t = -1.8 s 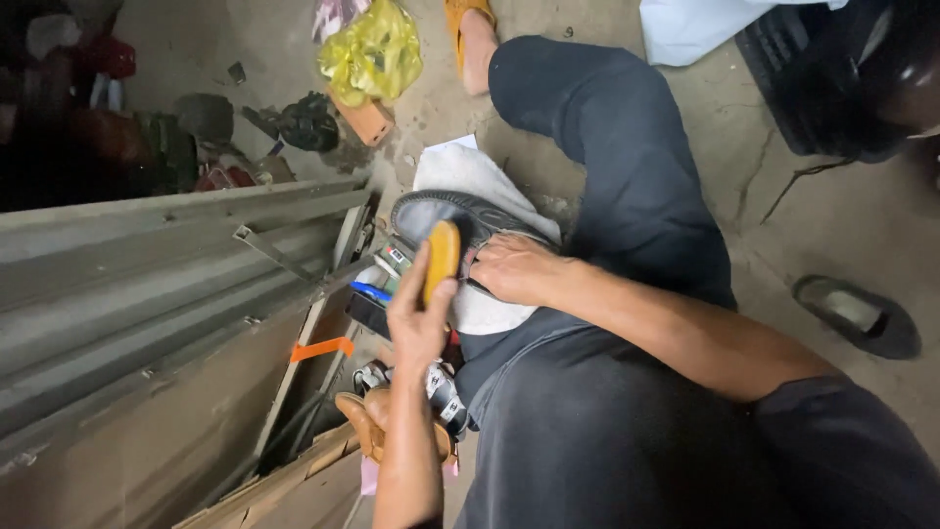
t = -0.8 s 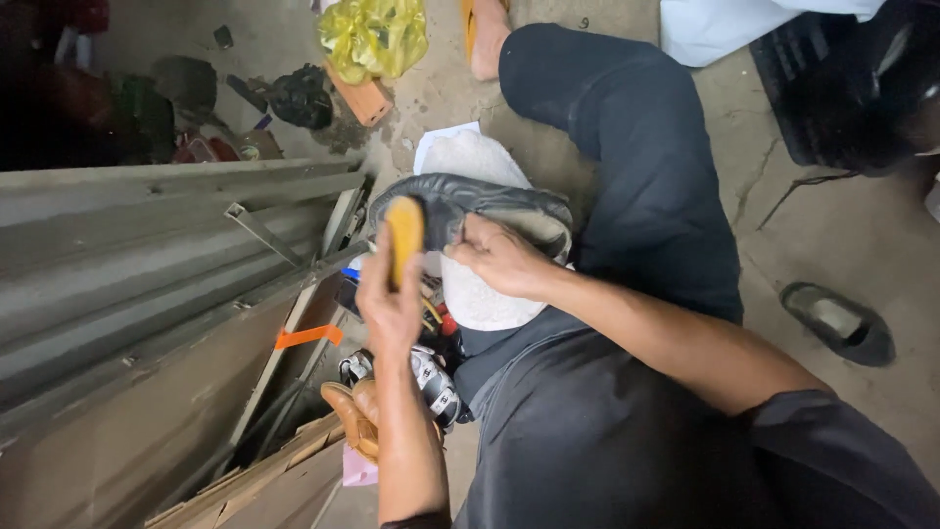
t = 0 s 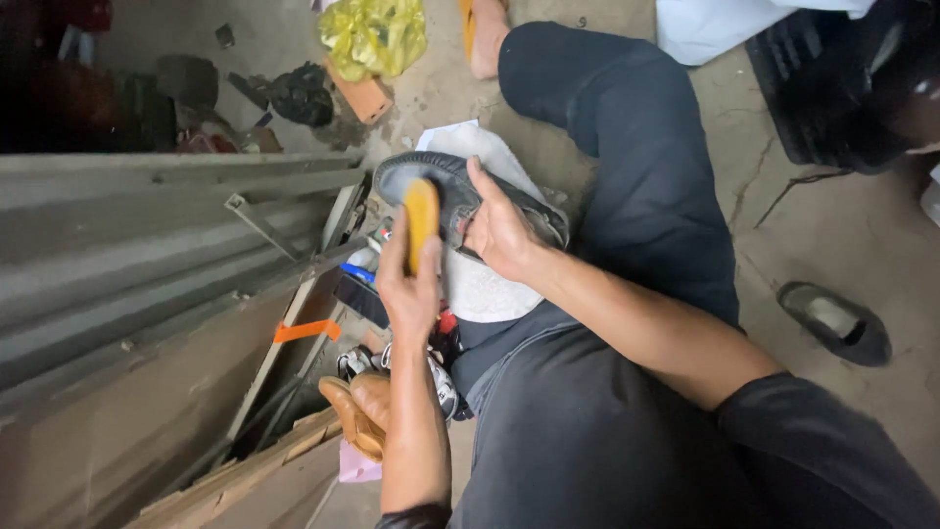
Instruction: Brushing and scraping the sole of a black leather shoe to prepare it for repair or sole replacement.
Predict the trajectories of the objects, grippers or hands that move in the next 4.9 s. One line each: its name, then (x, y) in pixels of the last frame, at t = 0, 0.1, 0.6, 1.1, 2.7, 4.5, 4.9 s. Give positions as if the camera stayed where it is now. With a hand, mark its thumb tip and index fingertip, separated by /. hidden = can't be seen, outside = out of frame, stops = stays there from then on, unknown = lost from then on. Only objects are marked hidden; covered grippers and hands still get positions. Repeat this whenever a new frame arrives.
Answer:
wooden shoe brush: (421, 229) (428, 230) (416, 217) (445, 231) (429, 224) (429, 245) (428, 245)
left hand: (434, 238)/(399, 206) (446, 239)/(409, 204) (429, 226)/(394, 192) (465, 246)/(435, 206) (443, 231)/(406, 195) (286, 487)/(278, 444) (224, 467)/(272, 431)
right hand: (470, 162)/(447, 180) (474, 156)/(446, 183) (473, 176)/(456, 207) (479, 150)/(436, 183) (458, 181)/(438, 190) (437, 201)/(432, 194) (437, 200)/(432, 191)

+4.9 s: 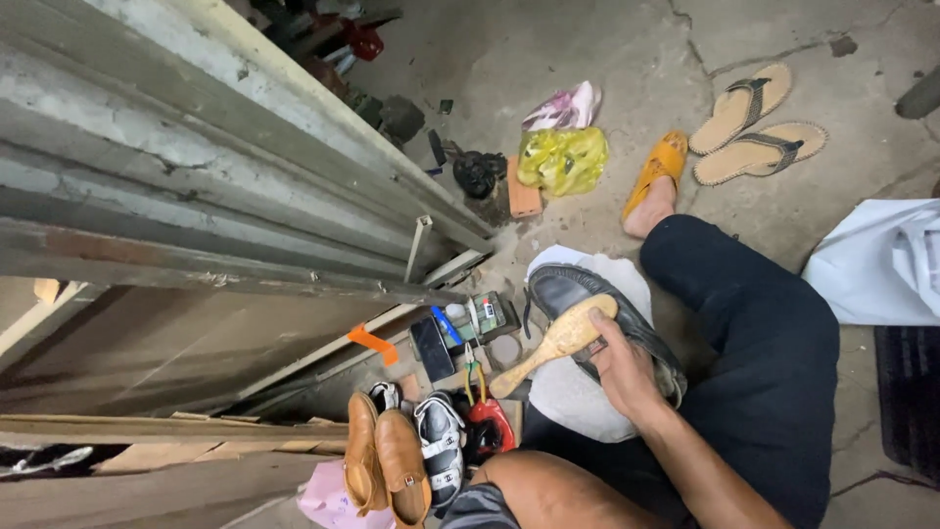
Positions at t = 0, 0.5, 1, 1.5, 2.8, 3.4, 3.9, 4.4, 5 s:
black leather loafer: (605, 323) (610, 324) (611, 321) (611, 326) (611, 324) (617, 326) (619, 325) (616, 327) (637, 355)
wooden shoe brush: (560, 341) (594, 315) (580, 335) (573, 326) (588, 334) (554, 312) (564, 320) (580, 331) (542, 309)
left hand: (347, 422)/(394, 416) (631, 353)/(639, 345) (587, 352)/(583, 311) (582, 344)/(575, 329) (593, 356)/(589, 317) (566, 328)/(555, 302) (571, 337)/(562, 306) (586, 352)/(579, 321) (545, 324)/(537, 291)
right hand: (593, 312)/(583, 302) (601, 330)/(591, 328) (615, 287)/(590, 303) (628, 279)/(599, 294) (637, 276)/(595, 289) (643, 277)/(600, 293) (648, 274)/(608, 293) (642, 269)/(608, 291) (540, 370)/(566, 340)

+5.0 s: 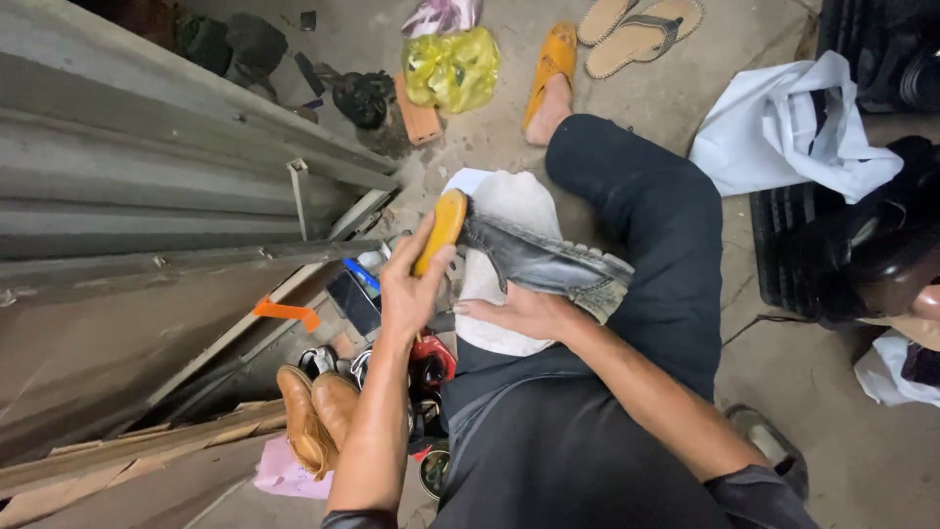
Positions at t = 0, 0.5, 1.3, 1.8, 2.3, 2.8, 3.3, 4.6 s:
black leather loafer: (540, 262) (556, 259) (535, 246) (507, 265) (512, 289) stops
wooden shoe brush: (441, 235) (460, 248) (461, 266) (455, 276) (484, 291) (450, 244) (467, 245) (467, 246)
left hand: (447, 250)/(431, 217) (469, 267)/(454, 232) (469, 289)/(457, 245) (461, 294)/(448, 255) (488, 315)/(478, 273) (461, 260)/(448, 227) (472, 266)/(461, 230) (472, 264)/(460, 224)
right hand: (446, 300)/(471, 262) (493, 283)/(513, 295) (502, 266)/(527, 294) (499, 268)/(496, 267) (525, 221)/(493, 228) (530, 219)/(496, 219) (536, 222)/(499, 223) (516, 222)/(482, 222)

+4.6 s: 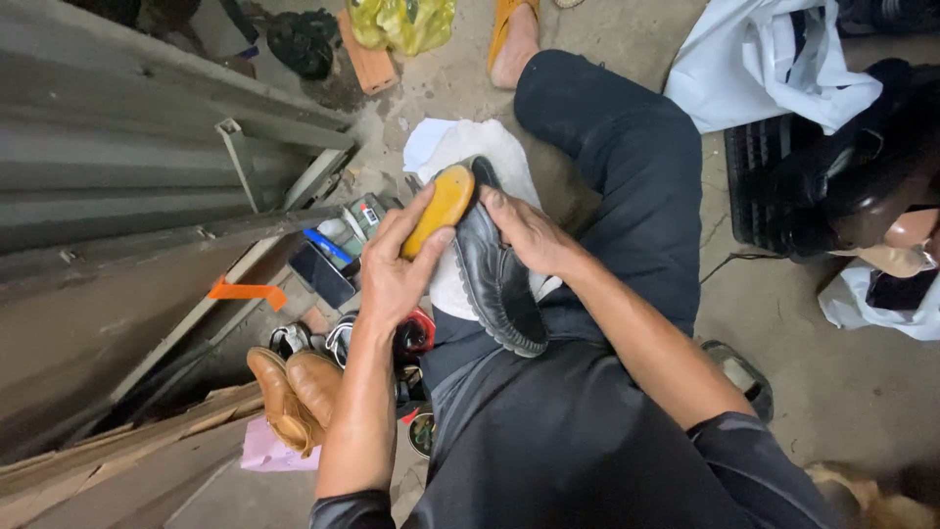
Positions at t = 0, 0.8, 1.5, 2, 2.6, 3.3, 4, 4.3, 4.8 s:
wooden shoe brush: (438, 213) (439, 214) (433, 207) (435, 207) (435, 217) (445, 255) (439, 212) (436, 208) (436, 205)
left hand: (445, 233)/(428, 190) (449, 231)/(431, 184) (433, 222)/(418, 182) (436, 222)/(420, 183) (440, 234)/(421, 194) (455, 271)/(435, 229) (446, 226)/(424, 186) (440, 225)/(419, 187) (431, 227)/(413, 192)

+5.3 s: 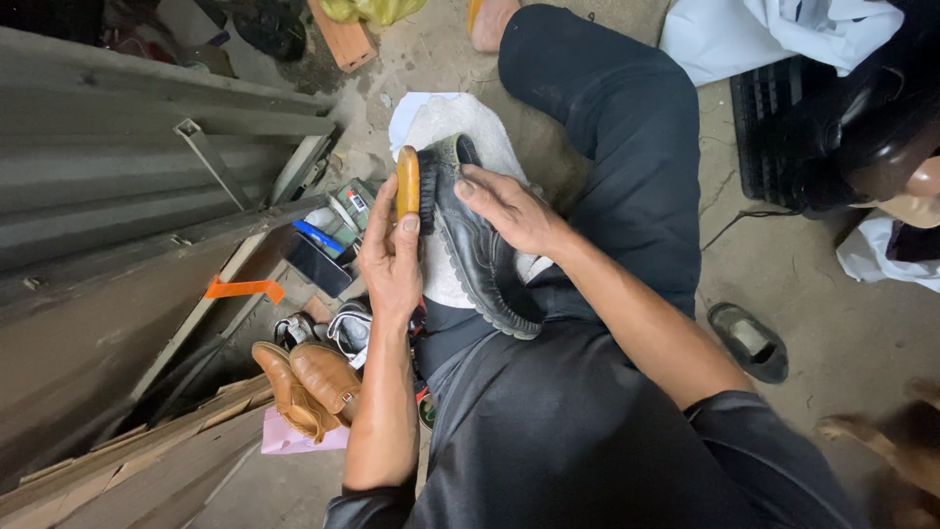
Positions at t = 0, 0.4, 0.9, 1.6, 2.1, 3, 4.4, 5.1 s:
black leather loafer: (476, 238) (475, 236) (481, 237) (476, 247) (480, 242) (470, 208) (517, 196) (485, 187)
wooden shoe brush: (410, 193) (421, 228) (425, 215) (407, 181) (437, 215) (395, 205) (407, 203) (462, 218)
left hand: (404, 215)/(384, 177) (428, 243)/(401, 206) (436, 230)/(409, 192) (422, 201)/(397, 162) (453, 241)/(432, 193) (410, 220)/(377, 182) (424, 215)/(389, 181) (483, 240)/(456, 190)
right hand: (468, 180)/(453, 183) (471, 179)/(448, 184) (481, 162)/(444, 170) (466, 198)/(444, 184) (480, 181)/(459, 198) (477, 151)/(419, 205) (481, 228)/(480, 209) (517, 135)/(449, 156)

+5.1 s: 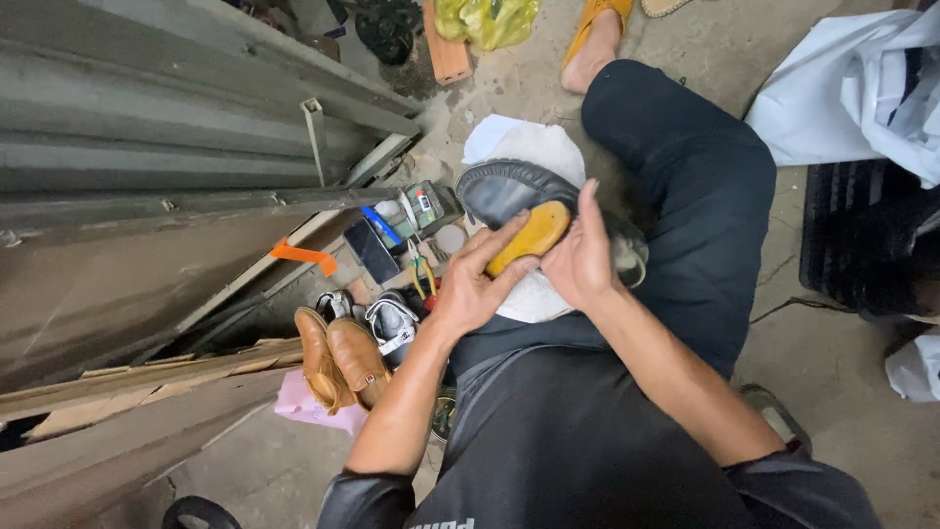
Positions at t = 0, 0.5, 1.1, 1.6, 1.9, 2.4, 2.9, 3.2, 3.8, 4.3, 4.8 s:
wooden shoe brush: (527, 241) (523, 239) (509, 236) (517, 246) (505, 240) (510, 237) (495, 204) (507, 217) (509, 225) (469, 202) (521, 249)
left hand: (541, 265)/(528, 215) (532, 266)/(519, 222) (527, 258)/(517, 220) (531, 272)/(522, 223) (525, 262)/(514, 217) (518, 261)/(506, 218) (503, 227)/(486, 189) (516, 239)/(502, 198) (521, 249)/(507, 208) (483, 221)/(457, 185) (534, 272)/(520, 237)
right hand: (594, 178)/(524, 183) (592, 176)/(516, 195) (579, 170)/(533, 175) (571, 179)/(526, 178) (567, 185)/(530, 178) (551, 177)/(526, 186) (544, 191)/(518, 193) (545, 197)/(523, 195) (551, 193)/(526, 191) (553, 189)/(535, 198) (598, 194)/(521, 223)

